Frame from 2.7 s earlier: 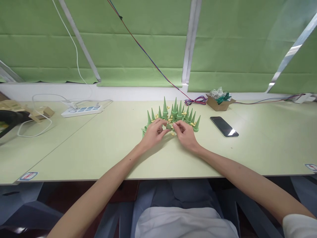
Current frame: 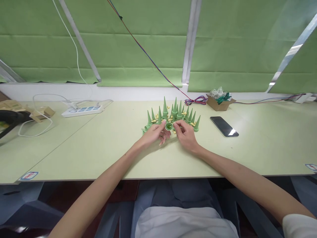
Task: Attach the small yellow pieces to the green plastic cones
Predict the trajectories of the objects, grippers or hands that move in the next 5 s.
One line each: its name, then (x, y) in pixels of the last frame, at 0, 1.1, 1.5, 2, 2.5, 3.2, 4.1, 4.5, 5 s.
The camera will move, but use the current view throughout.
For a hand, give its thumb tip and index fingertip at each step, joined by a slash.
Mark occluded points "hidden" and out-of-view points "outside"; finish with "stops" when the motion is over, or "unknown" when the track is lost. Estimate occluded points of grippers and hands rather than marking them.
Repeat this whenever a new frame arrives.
left hand: (167, 120)/(169, 136) (170, 129)/(166, 136) (171, 132)/(164, 138) (168, 133)/(172, 131) (170, 133)/(172, 132) (171, 131)/(167, 139) (169, 125)/(168, 131) (171, 127)/(166, 135) (172, 128)/(168, 137)
right hand: (174, 124)/(174, 129) (172, 127)/(173, 133) (173, 128)/(173, 133) (171, 126)/(175, 133) (172, 126)/(174, 132) (172, 127)/(173, 133) (167, 130)/(174, 132) (166, 132)/(174, 135) (166, 134)/(174, 137)

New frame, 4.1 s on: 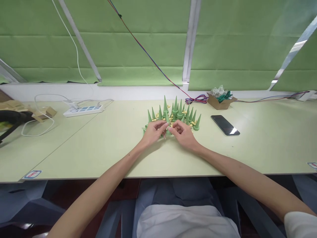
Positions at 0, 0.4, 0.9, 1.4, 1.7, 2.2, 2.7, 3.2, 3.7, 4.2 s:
right hand: (168, 129)/(174, 131) (167, 131)/(174, 134) (166, 133)/(175, 136) (165, 134)/(176, 136) (166, 133)/(176, 137) (164, 134)/(176, 137) (164, 135)/(175, 137) (165, 135)/(174, 137) (165, 133)/(173, 136) (174, 125)/(172, 128)

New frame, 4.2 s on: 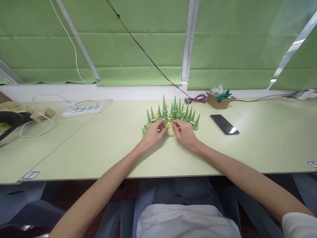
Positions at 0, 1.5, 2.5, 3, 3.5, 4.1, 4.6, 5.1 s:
left hand: (170, 127)/(165, 130) (168, 122)/(162, 131) (168, 124)/(162, 133) (166, 121)/(166, 124) (167, 122)/(166, 127) (165, 119)/(162, 125) (169, 122)/(166, 122) (170, 129)/(166, 133)
right hand: (174, 125)/(171, 127) (177, 131)/(173, 134) (176, 129)/(171, 130) (171, 125)/(170, 123) (172, 126)/(169, 124) (172, 123)/(170, 124) (175, 120)/(174, 120) (175, 121)/(174, 121)

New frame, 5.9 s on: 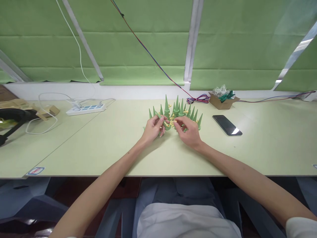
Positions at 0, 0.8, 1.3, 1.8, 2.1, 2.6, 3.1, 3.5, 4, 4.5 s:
small yellow piece: (172, 120) (169, 124) (168, 126) (169, 126) (170, 125) (169, 127) (170, 127) (169, 128) (171, 126) (170, 129)
right hand: (175, 123)/(174, 123) (173, 125)/(171, 126) (171, 127)/(168, 126) (171, 127)/(170, 129) (171, 125)/(174, 134) (169, 128)/(170, 128) (170, 126)/(176, 135) (169, 130)/(171, 129) (171, 126)/(176, 135) (170, 129)/(172, 132)

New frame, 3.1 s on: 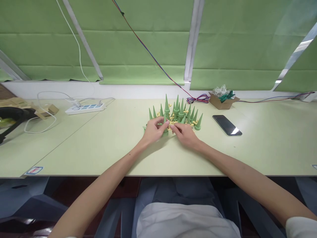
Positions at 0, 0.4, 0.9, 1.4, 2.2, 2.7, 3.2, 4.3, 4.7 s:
right hand: (170, 125)/(176, 134) (169, 129)/(170, 129) (171, 126)/(176, 135) (170, 129)/(172, 132) (169, 129)/(170, 129) (170, 128)/(177, 134) (168, 133)/(175, 136) (169, 134)/(174, 136) (170, 131)/(174, 134)

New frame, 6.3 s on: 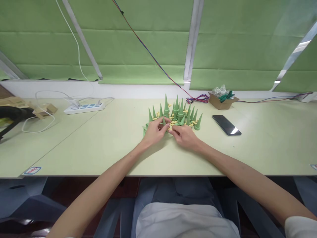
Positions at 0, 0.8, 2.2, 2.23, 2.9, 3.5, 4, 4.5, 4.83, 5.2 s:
green plastic cone: (164, 125) (164, 125) (165, 125) (165, 125) (166, 127) (168, 134) (169, 134) (168, 131) (158, 117) (145, 101)
small yellow piece: (170, 129) (170, 129) (170, 129) (170, 129) (170, 131) hidden hidden hidden (165, 119) (151, 101)
left hand: (170, 124)/(170, 125) (170, 124)/(170, 125) (170, 125)/(171, 126) (170, 124)/(171, 125) (168, 119)/(170, 123) (173, 125)/(170, 134) (173, 125)/(173, 132) (172, 127)/(172, 130) (159, 114)/(158, 118) (146, 93)/(143, 98)
right hand: (170, 130)/(175, 136) (170, 130)/(172, 133) (170, 130)/(174, 137) (170, 130)/(174, 137) (166, 133)/(175, 139) (169, 133)/(173, 136) (172, 131)/(171, 132) (173, 130)/(171, 130) (172, 127)/(172, 127) (173, 128)/(173, 133)

